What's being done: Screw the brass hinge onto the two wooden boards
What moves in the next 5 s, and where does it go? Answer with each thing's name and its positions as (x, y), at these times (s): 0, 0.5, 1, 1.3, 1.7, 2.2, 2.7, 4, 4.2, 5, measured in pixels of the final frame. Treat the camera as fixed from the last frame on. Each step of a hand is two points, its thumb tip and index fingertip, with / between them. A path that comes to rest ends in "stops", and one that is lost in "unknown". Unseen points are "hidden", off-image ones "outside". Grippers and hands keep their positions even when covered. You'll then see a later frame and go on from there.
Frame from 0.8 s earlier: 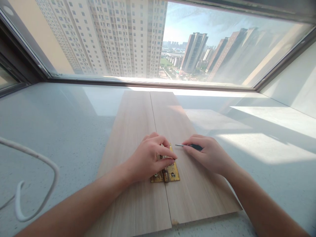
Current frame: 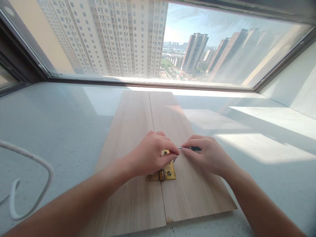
small black-handled screwdriver: (191, 148) (188, 148) (187, 151) (187, 151) (191, 145) (195, 136) stops
small metal screw: (175, 159) (173, 159) (170, 155) (170, 157) hidden hidden hidden hidden hidden hidden
left hand: (176, 155)/(180, 157) (171, 159)/(174, 163) (169, 153)/(172, 157) (168, 156)/(172, 160) (168, 157)/(171, 162) (169, 159)/(172, 162) (166, 159)/(169, 162) (169, 160)/(172, 166) stops
right hand: (184, 148)/(181, 152) (183, 148)/(181, 152) (182, 150)/(179, 153) (183, 150)/(181, 153) (187, 145)/(184, 145) (188, 135)/(189, 129) (184, 136)/(192, 128) stops

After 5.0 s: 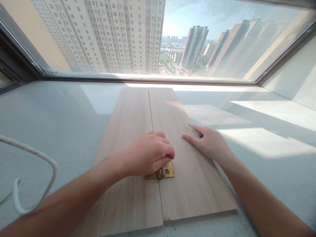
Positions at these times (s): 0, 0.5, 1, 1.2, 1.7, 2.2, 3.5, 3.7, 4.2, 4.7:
small black-handled screwdriver: (197, 132) (197, 131) (197, 132) (197, 132) (197, 131) (197, 131) (202, 128) (209, 123) (200, 119) (177, 140)
left hand: (169, 158)/(170, 165) (169, 158)/(169, 164) (169, 157)/(170, 163) (169, 157)/(169, 163) (170, 157)/(170, 163) (170, 158)/(170, 163) (169, 157)/(174, 160) (171, 160)/(171, 162) (173, 163)/(170, 161) (173, 163)/(170, 160)
right hand: (184, 134)/(192, 126) (184, 133)/(193, 126) (184, 134)/(192, 126) (184, 134)/(192, 126) (184, 134)/(192, 126) (184, 134)/(193, 126) (199, 134)/(199, 126) (209, 126)/(210, 121) (202, 102)/(210, 98) (175, 111)/(182, 135)

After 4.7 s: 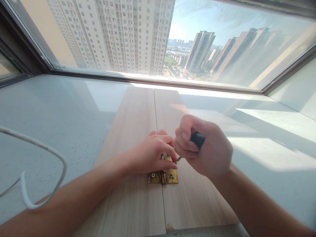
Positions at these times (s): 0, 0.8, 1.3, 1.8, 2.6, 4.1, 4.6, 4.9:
small black-handled screwdriver: (190, 147) (187, 153) hidden hidden hidden (185, 156) (183, 157) (181, 160)
small metal screw: (175, 164) hidden hidden hidden hidden (167, 166) stops
left hand: (178, 168)/(175, 164) (176, 164)/(177, 161) (232, 136)/(222, 125) (212, 139)/(208, 145) (194, 134)/(181, 115) (154, 183)/(153, 138) (143, 147)/(142, 134) (143, 147)/(142, 134)
right hand: (189, 116)/(195, 142) (179, 132)/(190, 156) unknown

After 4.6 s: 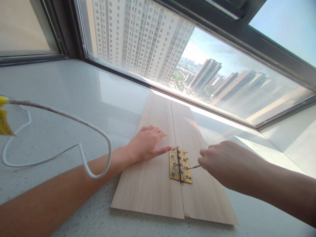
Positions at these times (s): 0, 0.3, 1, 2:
left hand: (172, 149)/(167, 138) (172, 149)/(166, 138) (171, 149)/(170, 139) (198, 202)/(190, 177)
right hand: (218, 164)/(216, 173) (215, 166)/(211, 175) (206, 165)/(214, 174) (208, 163)/(209, 169)

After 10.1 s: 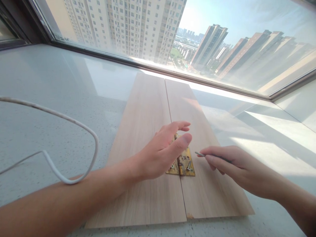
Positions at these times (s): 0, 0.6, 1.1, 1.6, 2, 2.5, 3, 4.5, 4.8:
small black-handled screwdriver: (215, 158) (215, 159) (215, 160) (206, 163) (198, 163) (197, 161) (209, 154) (207, 151) (207, 152)
small metal screw: (189, 165) (189, 165) (189, 165) (189, 165) (189, 165) (192, 164) (196, 163) (195, 153) (195, 155)
left hand: (191, 133)/(192, 128) (191, 133)/(192, 129) (191, 133)/(193, 129) (190, 134)/(191, 130) (190, 135)/(190, 129) (190, 132)/(190, 128) (190, 132)/(190, 128) (175, 128)/(177, 132) (173, 123)/(176, 128)
right hand: (205, 156)/(202, 166) (208, 173)/(209, 181) (206, 167)/(211, 169) (190, 169)/(199, 170) (190, 169)/(202, 176) (194, 163)/(202, 175) (198, 155)/(204, 167) (199, 148)/(206, 160) (199, 149)/(206, 161)

